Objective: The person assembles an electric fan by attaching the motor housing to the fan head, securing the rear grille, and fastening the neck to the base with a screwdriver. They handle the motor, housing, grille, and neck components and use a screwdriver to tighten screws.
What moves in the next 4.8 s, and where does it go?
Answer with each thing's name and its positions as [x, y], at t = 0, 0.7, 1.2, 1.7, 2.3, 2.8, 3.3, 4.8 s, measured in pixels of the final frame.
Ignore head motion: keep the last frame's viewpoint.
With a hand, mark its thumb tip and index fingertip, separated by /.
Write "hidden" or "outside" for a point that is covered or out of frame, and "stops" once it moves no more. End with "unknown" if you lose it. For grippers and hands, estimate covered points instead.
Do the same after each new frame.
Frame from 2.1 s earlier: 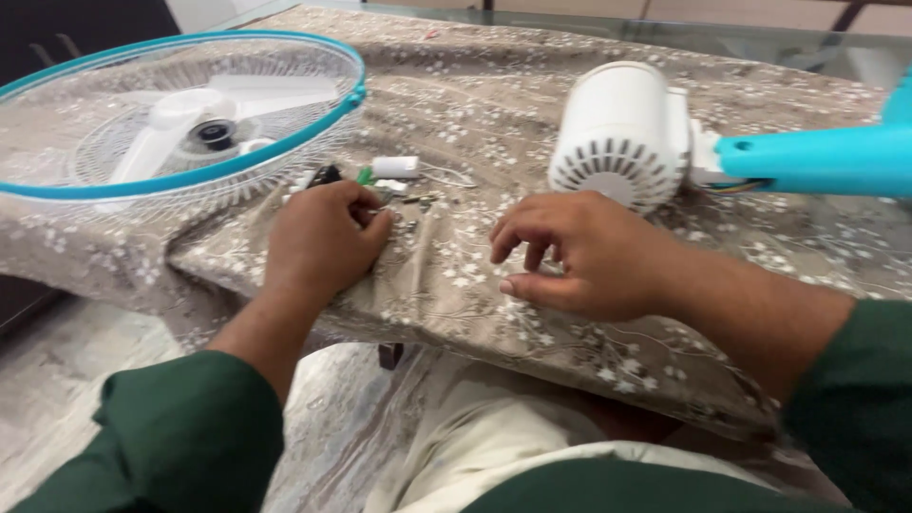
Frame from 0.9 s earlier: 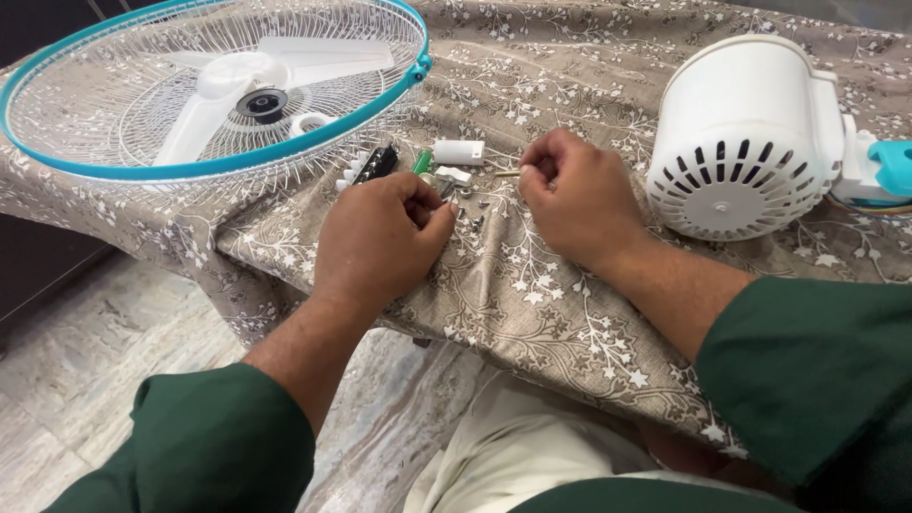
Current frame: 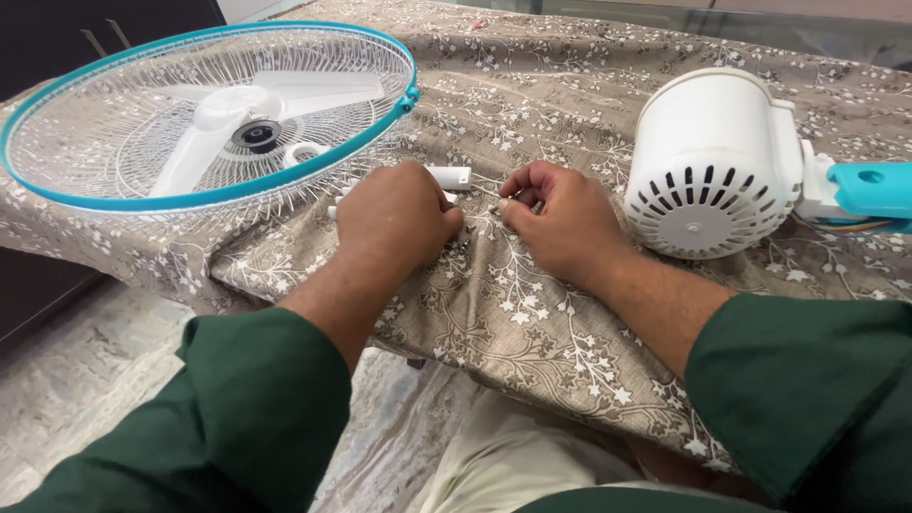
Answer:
long metal bolt: hidden [584, 201] [872, 162] [875, 173] stops
left hand: [458, 221]/[442, 217] [496, 178]/[481, 190] [747, 251]/[752, 264] [852, 270]/[840, 272] [840, 232]/[832, 232] [848, 233]/[838, 228] [751, 218]/[809, 209] [898, 268]/[905, 282]
right hand: [505, 207]/[509, 203] [607, 195]/[596, 175] [903, 150]/outside outside [889, 269]/[902, 274] [894, 274]/[901, 277] [727, 221]/[740, 207] [442, 240]/[427, 251]

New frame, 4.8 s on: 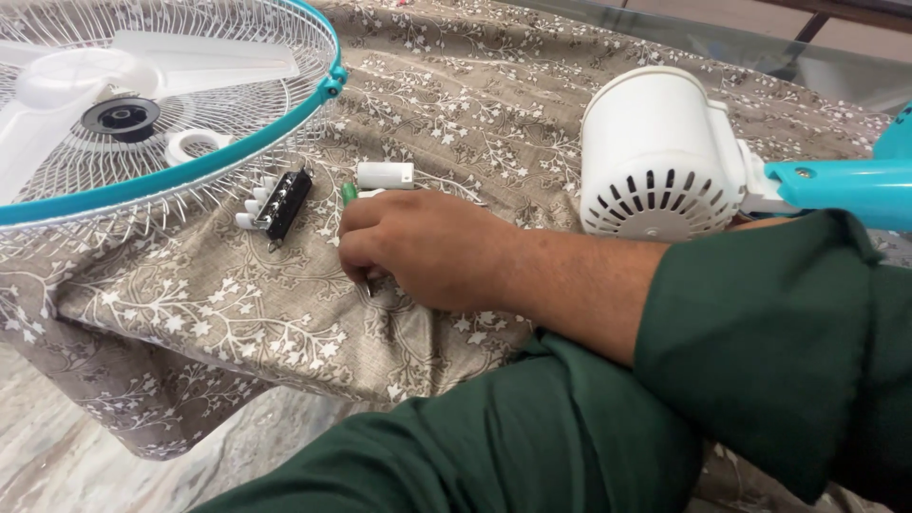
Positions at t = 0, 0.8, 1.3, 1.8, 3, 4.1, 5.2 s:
green-handled screwdriver: [353, 228] [380, 247] [436, 220] [864, 187] outside outside outside
long metal bolt: [804, 172] [804, 172] [804, 172] [804, 172] [804, 172] [828, 190] [829, 193]
left hand: [814, 267]/[818, 278] [795, 265]/[793, 277] [796, 255]/[794, 268] [767, 222]/[779, 226] [751, 200]/[771, 221] [772, 198]/[783, 217] [770, 197]/[782, 217]
right hand: [387, 258]/[370, 271] [387, 233]/[379, 243] [452, 235]/[448, 222] outside outside [911, 123]/outside [897, 123]/outside

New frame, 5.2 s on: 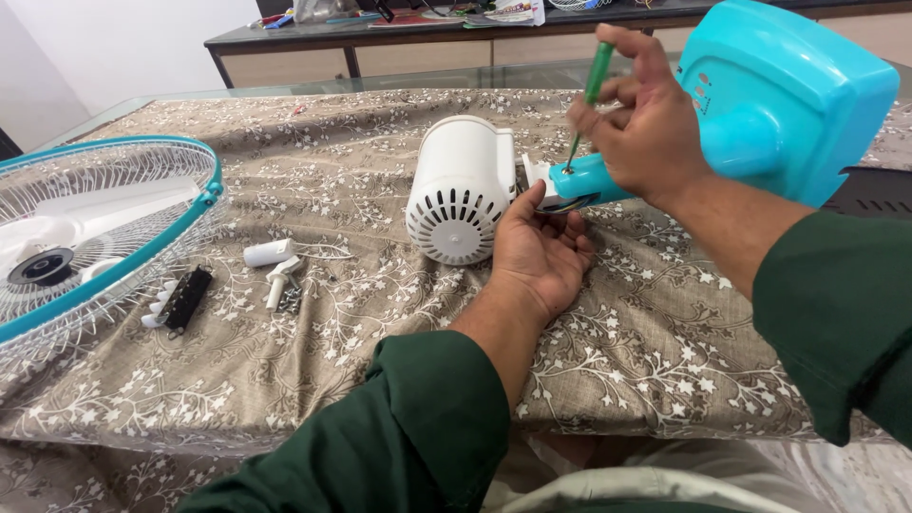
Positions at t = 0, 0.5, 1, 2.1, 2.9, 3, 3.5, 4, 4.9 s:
green-handled screwdriver: [589, 100] [575, 102] [571, 96] [581, 102] [580, 107] [573, 104] [583, 107] [569, 107] [572, 107]
right hand: [569, 112]/[599, 33] [570, 94]/[571, 52] [557, 87]/[565, 47] [568, 95]/[604, 57] [564, 102]/[585, 59] [570, 82]/[564, 43] [565, 84]/[585, 50] [557, 84]/[560, 47] [573, 107]/[574, 64]

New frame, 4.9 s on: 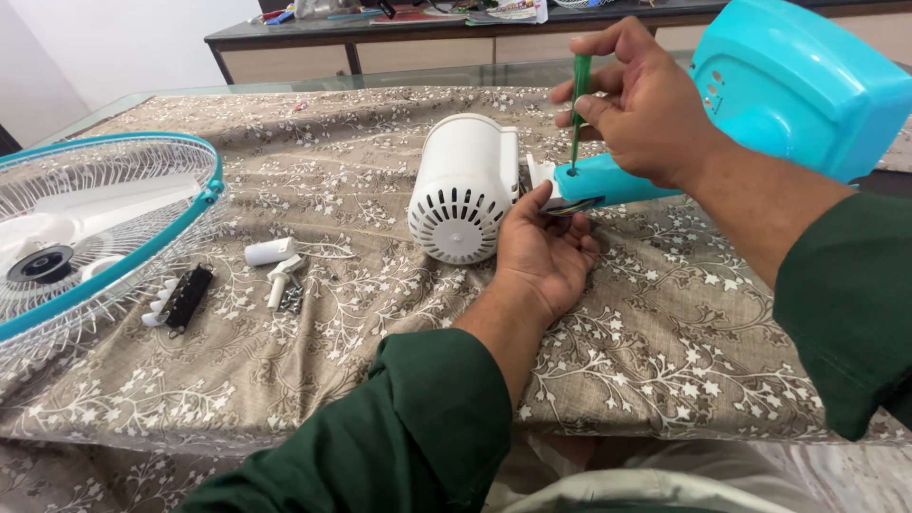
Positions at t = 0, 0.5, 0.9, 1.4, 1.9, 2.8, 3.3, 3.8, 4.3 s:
right hand: [580, 106]/[582, 62] [565, 110]/[579, 51] [563, 99]/[576, 51] [568, 104]/[590, 52] [566, 110]/[592, 52] [573, 123]/[604, 54] [587, 108]/[579, 51] [576, 89]/[570, 44] [570, 96]/[586, 53]

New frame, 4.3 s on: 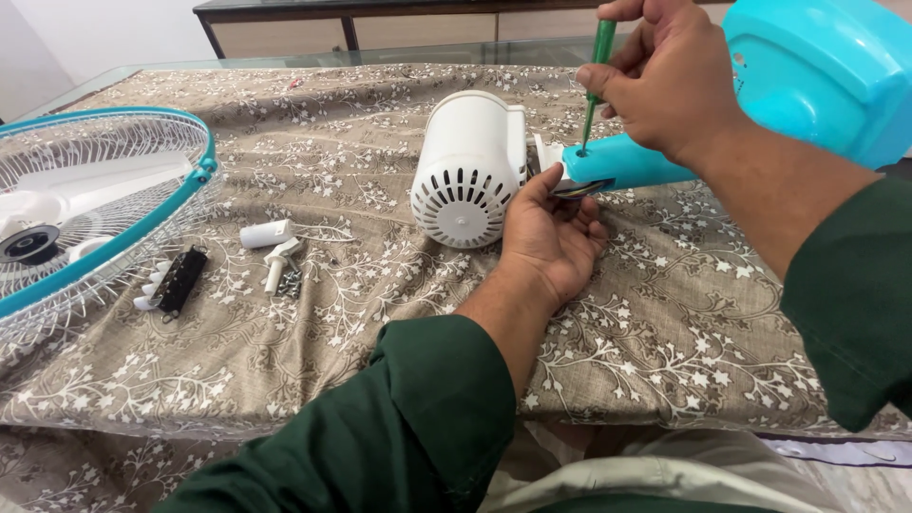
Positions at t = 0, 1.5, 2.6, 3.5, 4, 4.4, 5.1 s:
green-handled screwdriver: [596, 81] [574, 92] [587, 85] [588, 86] [598, 87] [710, 91] [680, 214]
left hand: [555, 166]/[569, 180] [554, 165]/[570, 180] [552, 165]/[567, 181] [552, 165]/[569, 180] [555, 166]/[572, 180] [559, 171]/[574, 186] [571, 176]/[602, 189]
right hand: [587, 70]/[606, 22] [569, 80]/[566, 44] [594, 78]/[589, 32] [589, 82]/[591, 30] [587, 83]/[612, 30] [716, 72]/[772, 41] [672, 192]/[706, 154]

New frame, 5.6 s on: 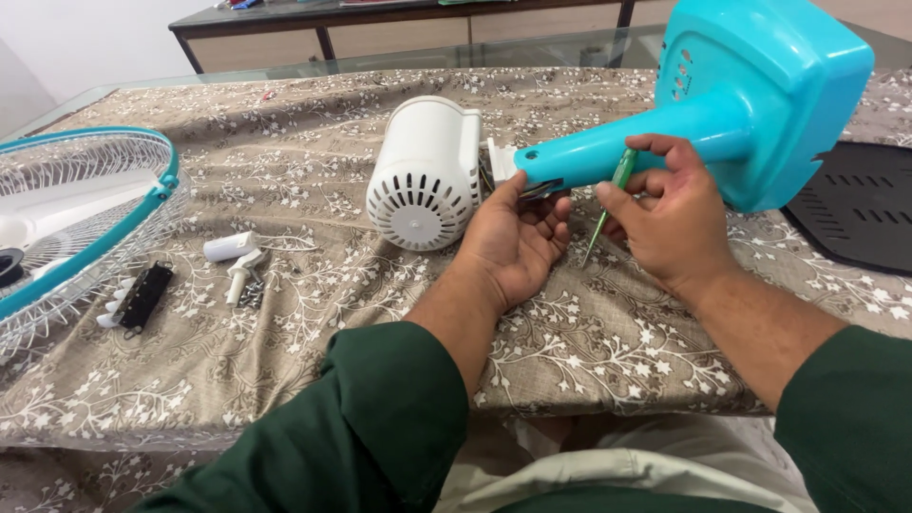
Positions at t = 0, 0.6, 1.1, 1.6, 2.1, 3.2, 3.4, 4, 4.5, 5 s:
green-handled screwdriver: [608, 204] [593, 204] [556, 88] [540, 95] [547, 87] [535, 87] [525, 87] [532, 91] [642, 132] [606, 241]
left hand: [518, 175]/[548, 190] [508, 166]/[542, 182] [504, 164]/[541, 183] [506, 163]/[539, 183] [507, 163]/[538, 183] [509, 162]/[538, 184] [509, 159]/[540, 182] [510, 159]/[541, 181] [510, 164]/[544, 182] [552, 184]/[572, 198]
right hand: [605, 190]/[632, 147] [591, 219]/[599, 146] [551, 108]/[568, 29] [538, 93]/[545, 35] [539, 87]/[562, 81] [524, 97]/[538, 83] [517, 87]/[518, 38] [527, 98]/[542, 38] [626, 113]/[690, 72] [606, 211]/[637, 195]

